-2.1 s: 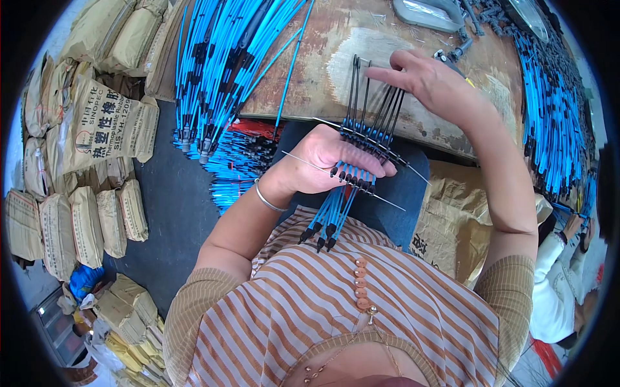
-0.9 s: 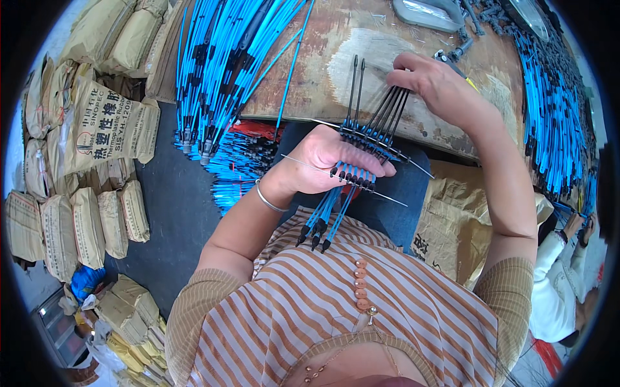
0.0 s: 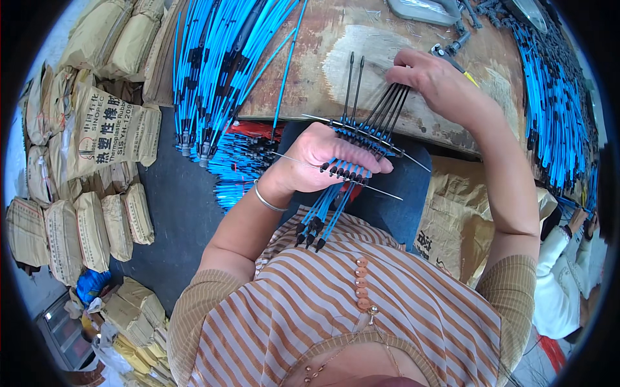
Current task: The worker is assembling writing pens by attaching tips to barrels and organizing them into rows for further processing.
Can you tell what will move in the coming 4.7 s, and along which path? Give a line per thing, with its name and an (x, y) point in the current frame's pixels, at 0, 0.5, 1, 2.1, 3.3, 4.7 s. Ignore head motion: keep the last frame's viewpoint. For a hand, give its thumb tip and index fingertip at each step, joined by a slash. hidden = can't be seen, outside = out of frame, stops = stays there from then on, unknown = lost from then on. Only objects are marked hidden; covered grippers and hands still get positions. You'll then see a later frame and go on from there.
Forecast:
bundle of blue and black ribs: (354, 157) (354, 155) (352, 156) (349, 156) (350, 151) (363, 186)

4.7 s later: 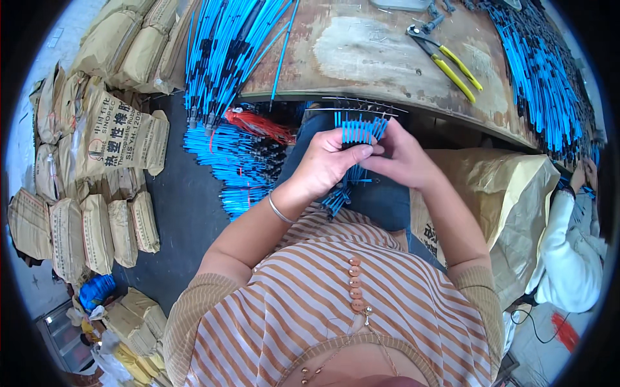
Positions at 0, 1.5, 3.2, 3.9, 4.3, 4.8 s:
bundle of blue and black ribs: (356, 150) (354, 142) (351, 143) (347, 144) (349, 137) (346, 138)
left hand: (370, 152)/(376, 141) (329, 107)/(332, 103) (312, 79)/(323, 55) (312, 94)/(320, 62) (330, 113)/(323, 68) (326, 107)/(322, 69)
right hand: (367, 158)/(368, 125) (346, 138)/(359, 123) (345, 139)/(353, 123) (339, 137)/(350, 120) (335, 129)/(354, 112) (333, 133)/(349, 115)

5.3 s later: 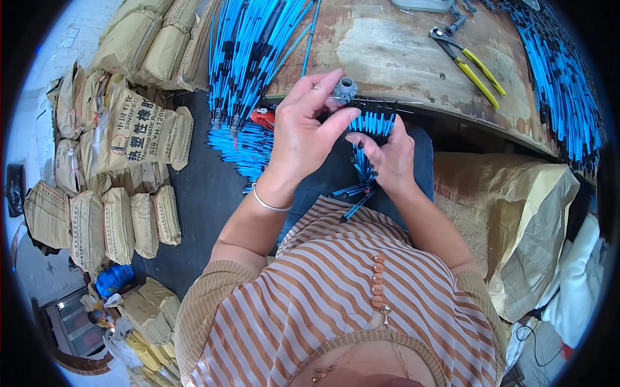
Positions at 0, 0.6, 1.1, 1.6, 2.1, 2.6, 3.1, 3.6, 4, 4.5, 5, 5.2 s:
bundle of blue and black ribs: (367, 145) (366, 148) (360, 145) (358, 152) (355, 159) (371, 143) (346, 151) (335, 156) (335, 162) (343, 168) (336, 166) (343, 170)
gray slotted plastic hub: (345, 91) (344, 100) (340, 97) (334, 106) (333, 118) (362, 86) (326, 102) (303, 108) (301, 110) (311, 126) (305, 114) (316, 125)
left hand: (350, 115)/(345, 75) (347, 124)/(341, 85) (343, 119)/(335, 87) (335, 128)/(335, 95) (330, 142)/(341, 107) (351, 100)/(345, 85) (332, 120)/(323, 108) (311, 128)/(306, 108) (310, 125)/(305, 108) (321, 136)/(323, 115) (332, 132)/(320, 108) (341, 147)/(335, 116)
right hand: (352, 138)/(371, 118) (354, 138)/(367, 121) (351, 133)/(363, 120) (352, 133)/(358, 132) (349, 138)/(352, 144) (368, 115)/(364, 120) (346, 134)/(355, 134) (332, 138)/(345, 138) (327, 137)/(343, 140) (340, 150)/(349, 153) (329, 147)/(335, 146) (344, 157)/(347, 151)

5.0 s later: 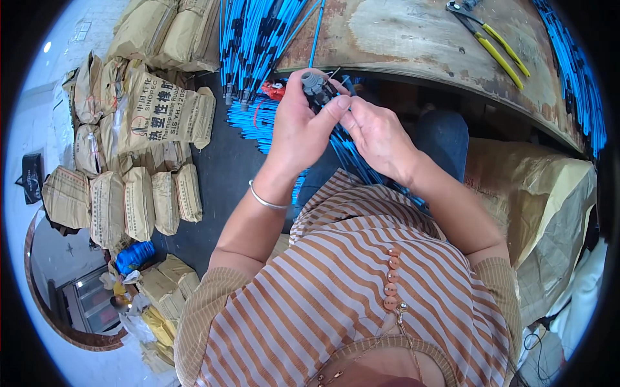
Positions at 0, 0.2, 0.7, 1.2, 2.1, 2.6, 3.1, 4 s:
bundle of blue and black ribs: (347, 140) (353, 144) (349, 149) (355, 148) (381, 162) (371, 160) (372, 161) (384, 162)
gray slotted plastic hub: (314, 85) (323, 95) (311, 100) (325, 105) (373, 117) (371, 109) (379, 113) (394, 129)
yellow-handled pliers: (486, 38) (486, 38) (486, 38) (486, 38) (480, 28) (458, 123) (450, 136) (462, 153)
left hand: (342, 104)/(329, 79) (351, 118)/(343, 87) (346, 116)/(336, 92) (356, 112)/(347, 104) (400, 134)/(406, 116) (403, 157)/(396, 120) (408, 163)/(402, 120) (416, 177)/(423, 137)
right hand: (340, 120)/(347, 119) (355, 130)/(358, 124) (352, 127)/(350, 124) (378, 134)/(375, 125) (479, 35)/(487, 19) (467, 127)/(463, 91) (467, 166)/(452, 132) (471, 201)/(466, 154)

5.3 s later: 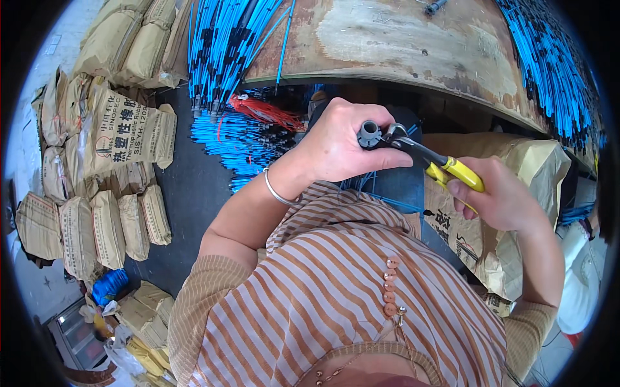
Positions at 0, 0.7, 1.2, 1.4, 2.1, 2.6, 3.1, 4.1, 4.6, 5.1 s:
bundle of blue and black ribs: (362, 169) (354, 151) (354, 144) (356, 147) (368, 173) (372, 172) (362, 170) (364, 169) (358, 169) (343, 149)
gray slotted plastic hub: (369, 134) (348, 99) (351, 91) (355, 98) (375, 146) (366, 147) (369, 139) (369, 136) (353, 139) (323, 96)
yellow-handled pliers: (438, 163) (412, 113) (438, 117) (425, 123) (428, 192) (421, 195) (430, 177) (432, 169) (426, 176) (443, 65)
left hand: (396, 161)/(390, 142) (380, 131)/(379, 86) (374, 131)/(367, 80) (376, 136)/(374, 96) (382, 183)/(397, 146) (378, 188)/(398, 150) (381, 185)/(395, 150) (382, 176)/(388, 148) (379, 169)/(378, 147) (360, 125)/(359, 101)
right hand: (457, 195)/(449, 189) (420, 154)/(414, 144) (434, 137)/(438, 106) (446, 125)/(439, 104) (447, 228)/(421, 201) (451, 233)/(421, 200) (454, 213)/(430, 177) (459, 190)/(441, 158) (449, 205)/(439, 183) (456, 97)/(462, 86)

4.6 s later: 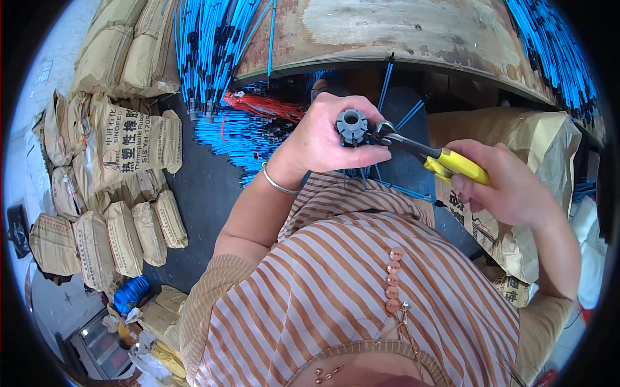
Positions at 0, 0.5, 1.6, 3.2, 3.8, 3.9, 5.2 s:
bundle of blue and black ribs: (360, 155) (344, 135) (434, 153) (367, 153) (367, 130) (369, 129) (356, 160)
gray slotted plastic hub: (352, 124) (317, 82) hidden hidden hidden hidden hidden
yellow-handled pliers: (433, 157) (439, 40) (430, 24) stops
left hand: (382, 153)/(379, 129) (358, 108)/(355, 84) (333, 126)/(349, 130) (359, 154)/(357, 150) (376, 131)/(376, 121) (377, 133)/(380, 118) (345, 144)/(359, 118)
right hand: (460, 187)/(448, 164) (457, 71)/(463, 59) (418, 168)/(430, 121) (361, 160)/(370, 148) (370, 141)/(379, 127) (373, 139)/(383, 125) (361, 169)/(365, 150)

